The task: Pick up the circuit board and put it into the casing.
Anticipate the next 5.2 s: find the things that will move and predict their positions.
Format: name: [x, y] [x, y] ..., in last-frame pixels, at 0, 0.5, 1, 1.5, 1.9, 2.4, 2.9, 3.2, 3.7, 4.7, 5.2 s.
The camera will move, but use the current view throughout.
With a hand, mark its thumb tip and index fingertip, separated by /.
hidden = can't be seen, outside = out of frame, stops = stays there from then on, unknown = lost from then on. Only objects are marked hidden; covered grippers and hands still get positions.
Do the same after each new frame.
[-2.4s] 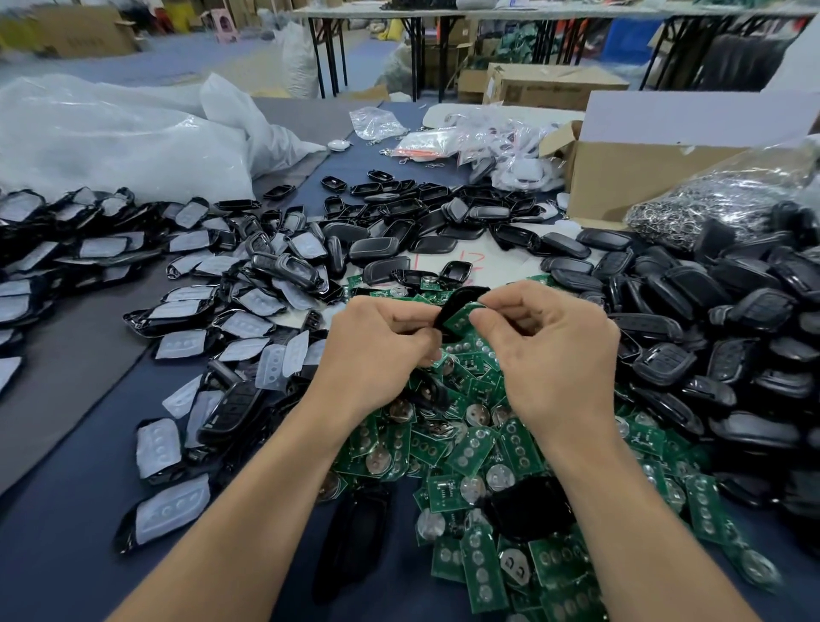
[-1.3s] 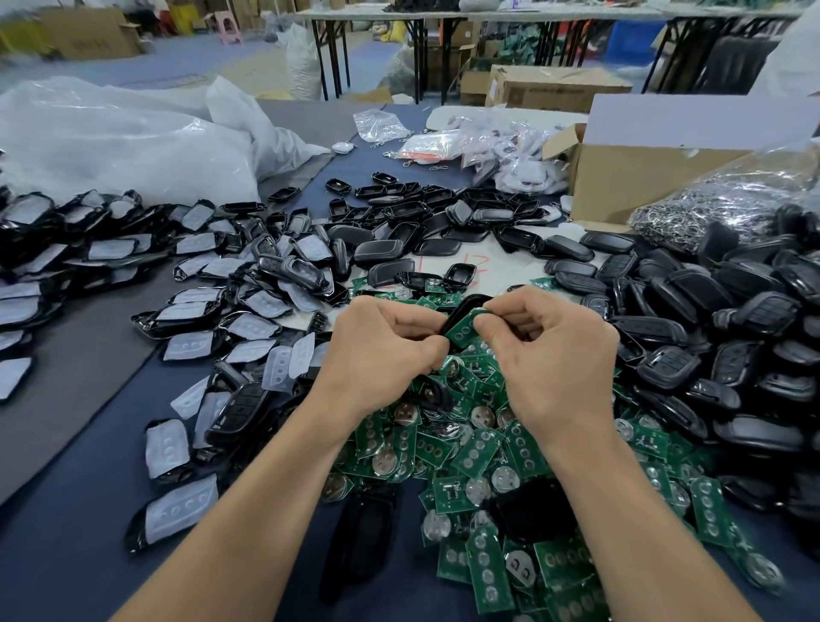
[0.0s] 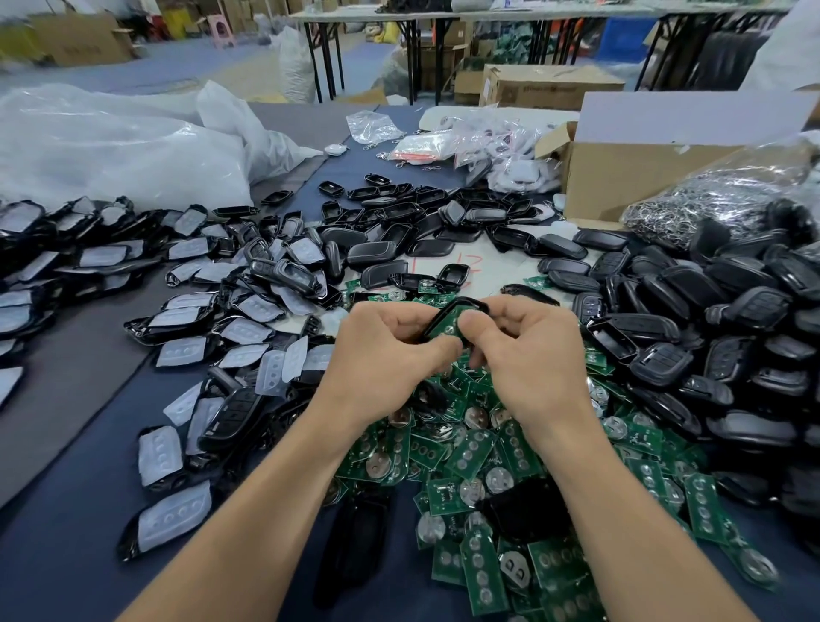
black key fob casing: [448, 313] [450, 313] [275, 262] [206, 279] [208, 278] [210, 279] [324, 277] [382, 298] [385, 302] [393, 313] [380, 317]
green circuit board: [451, 323] [451, 321] [275, 261] [212, 280] [216, 280] [218, 280] [326, 276] [384, 300] [387, 305] [396, 308] [399, 318]
black key fob cover with button pad: hidden hidden hidden [295, 292] [297, 300] [296, 314] [414, 319] [443, 319] [439, 319] [445, 317] [436, 314]
left hand: [456, 339]/[465, 326] [446, 336]/[458, 322] [289, 278]/[290, 274] [217, 280]/[219, 274] [221, 281]/[225, 275] [220, 280]/[226, 274] [340, 295]/[341, 288] [396, 325]/[403, 317] [409, 322]/[402, 332] [425, 319]/[415, 349] [410, 290]/[413, 327]
right hand: [464, 314]/[460, 327] [454, 321]/[450, 325] [361, 295]/[346, 289] [322, 283]/[317, 287] [326, 284]/[313, 296] [298, 314]/[309, 311] [409, 335]/[414, 340] [440, 335]/[441, 338] [434, 336]/[435, 342] [427, 344]/[444, 314] [444, 326]/[441, 315]

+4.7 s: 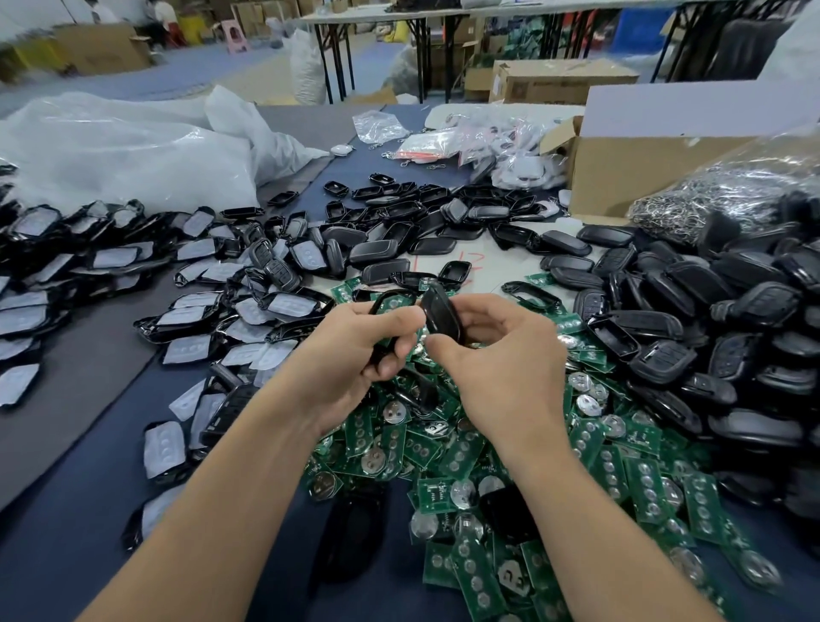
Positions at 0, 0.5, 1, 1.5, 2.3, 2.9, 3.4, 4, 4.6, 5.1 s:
black key fob casing: [388, 310] [376, 314] [402, 319] [399, 326] [416, 333] [420, 325] [419, 325] [424, 324] [423, 332] [424, 332]
green circuit board: [392, 305] [395, 315] [397, 324] [400, 332] [413, 345] hidden hidden hidden hidden hidden
black key fob cover with button pad: [441, 314] [432, 311] [426, 315] [424, 321] [430, 326] [428, 325] [441, 323] [430, 324] [429, 332] [430, 333]
left hand: [421, 316]/[409, 345] [406, 287]/[409, 324] [419, 296]/[437, 294] [393, 302]/[412, 292] [419, 332]/[425, 292] [417, 334]/[425, 298] [415, 319]/[418, 287] [432, 341]/[424, 296] [427, 353]/[426, 307] [430, 357]/[432, 302]
right hand: [423, 341]/[438, 311] [440, 322]/[436, 311] [434, 325]/[430, 318] [432, 325]/[433, 318] [441, 329]/[436, 320] [413, 351]/[397, 297] [431, 347]/[425, 312] [413, 365]/[411, 321] [411, 371]/[407, 327] [410, 360]/[410, 334]

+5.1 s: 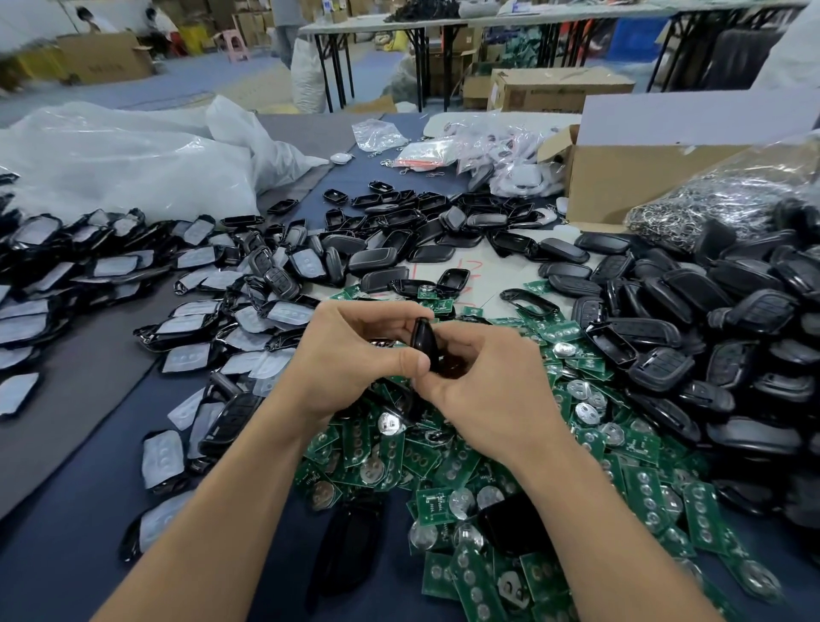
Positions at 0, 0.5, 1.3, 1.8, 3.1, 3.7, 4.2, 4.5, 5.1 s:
black key fob casing: [423, 341] [437, 348] [434, 337] [434, 317] hidden hidden hidden hidden hidden
black key fob cover with button pad: [429, 341] [437, 343] [434, 331] [438, 311] hidden hidden hidden hidden hidden
black key fob casing: hidden hidden hidden hidden hidden [427, 353] [430, 345] [413, 334] [414, 309]
green circuit board: hidden hidden hidden hidden hidden hidden hidden [460, 350] [486, 321]
left hand: [429, 366]/[431, 311] [419, 324]/[423, 323] [428, 334]/[441, 310] [435, 316]/[436, 289] [337, 277]/[359, 274] [407, 334]/[424, 298] [416, 329]/[420, 300] [401, 325]/[412, 313] [400, 309]/[398, 293]
right hand: [409, 368]/[410, 343] [433, 358]/[427, 310] [437, 343]/[430, 322] [441, 331]/[440, 313] [469, 287]/[446, 256] [450, 347]/[415, 330] [454, 341]/[444, 318] [449, 348]/[459, 353] [488, 314]/[480, 310]

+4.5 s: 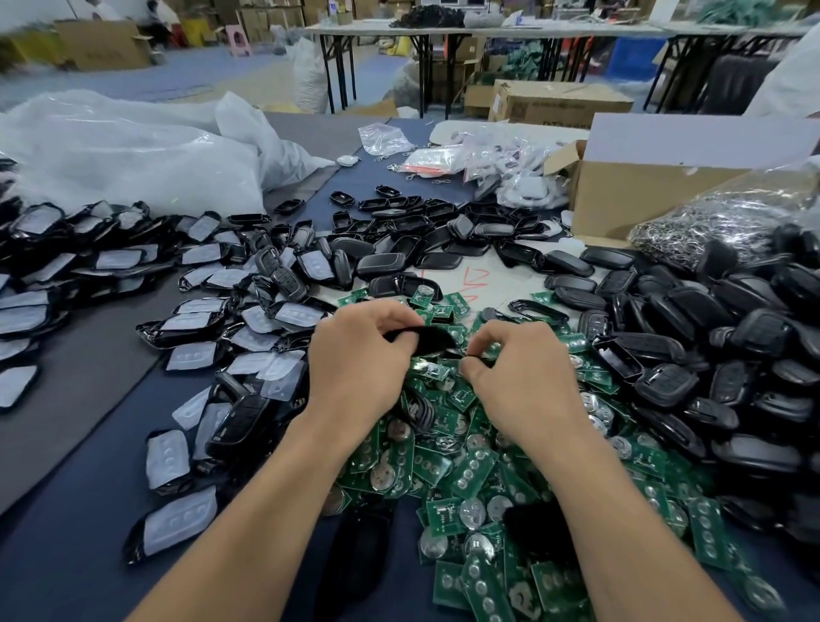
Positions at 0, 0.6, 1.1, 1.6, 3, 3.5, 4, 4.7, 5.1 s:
black key fob casing: [422, 340] [424, 315] [443, 316] [432, 311] [453, 324] [451, 326] stops
green circuit board: [469, 358] [498, 330] [484, 329] [489, 320] [459, 332] [456, 335] stops
left hand: [411, 331]/[423, 320] [411, 315]/[409, 299] [434, 328]/[430, 311] [428, 330]/[425, 320] [453, 348]/[456, 323] [453, 351]/[440, 322] [448, 370]/[453, 330] [439, 342]/[447, 327] [447, 355]/[456, 332]
right hand: [457, 356]/[468, 361] [499, 324]/[493, 320] [474, 335]/[479, 332] [492, 331]/[474, 315] [468, 321]/[483, 327] [466, 320]/[480, 329] [470, 322]/[482, 330] [459, 322]/[464, 320] [457, 335]/[458, 329]

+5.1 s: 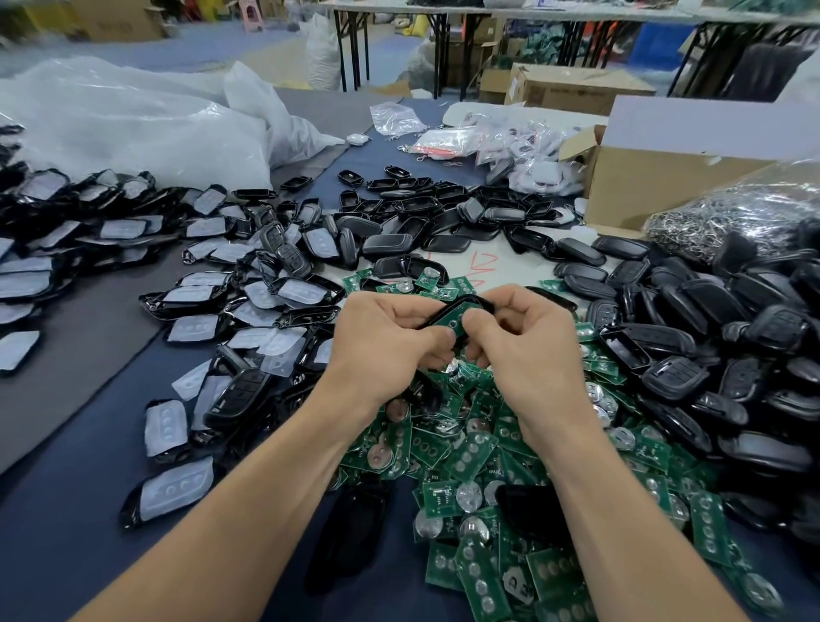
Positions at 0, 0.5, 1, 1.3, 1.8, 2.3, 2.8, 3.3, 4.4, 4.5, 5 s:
black key fob casing: [456, 313] [405, 273] [220, 248] [222, 256] [229, 259] [341, 276] [404, 306] [410, 312] [429, 302] [435, 303] [454, 321]
green circuit board: [457, 322] [409, 272] [217, 244] [222, 256] [235, 261] [343, 276] [407, 307] [411, 315] [430, 306] [435, 305] hidden
black key fob cover with button pad: hidden hidden hidden hidden [305, 292] [406, 273] [466, 303] [460, 331] [471, 315] [466, 317] [464, 316]
left hand: [452, 339]/[463, 314] [410, 295]/[413, 263] [249, 259]/[245, 254] [247, 259]/[244, 257] [246, 261]/[244, 256] [348, 272]/[357, 267] [418, 319]/[432, 312] [455, 329]/[457, 318] [425, 292]/[459, 292] [434, 295]/[470, 294] [450, 307]/[483, 285]
right hand: [464, 318]/[465, 311] [449, 330]/[445, 306] [291, 290]/[301, 293] [311, 286]/[307, 277] [325, 294]/[305, 291] [413, 294]/[417, 283] [476, 320]/[484, 306] [479, 334]/[482, 287] [466, 328]/[475, 297] [459, 333]/[462, 297] [451, 336]/[457, 300]

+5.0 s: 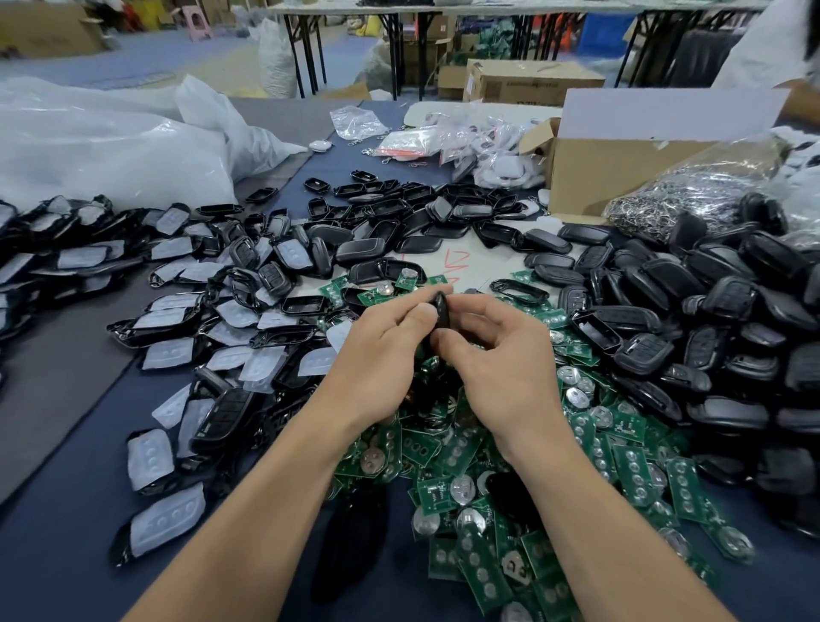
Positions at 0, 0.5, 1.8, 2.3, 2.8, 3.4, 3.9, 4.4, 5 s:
black key fob casing: [432, 321] hidden [414, 332] [436, 321] [441, 334] stops
black key fob cover with button pad: [441, 315] [460, 316] [428, 330] [444, 321] [449, 333] [449, 326] [451, 326] [446, 329] [441, 324]
left hand: [426, 308]/[457, 283] [422, 329]/[413, 277] [416, 308]/[416, 281] [424, 342]/[431, 302] [438, 354]/[433, 303] [442, 351]/[443, 304] [449, 343]/[450, 299] [442, 354]/[439, 306] [423, 313]/[432, 302]
right hand: [430, 336]/[433, 300] [455, 318]/[463, 300] [427, 342]/[426, 311] [434, 341]/[436, 302] [442, 356]/[434, 310] [434, 358]/[443, 311] [445, 363]/[450, 312] [433, 358]/[436, 309] [457, 324]/[448, 307]

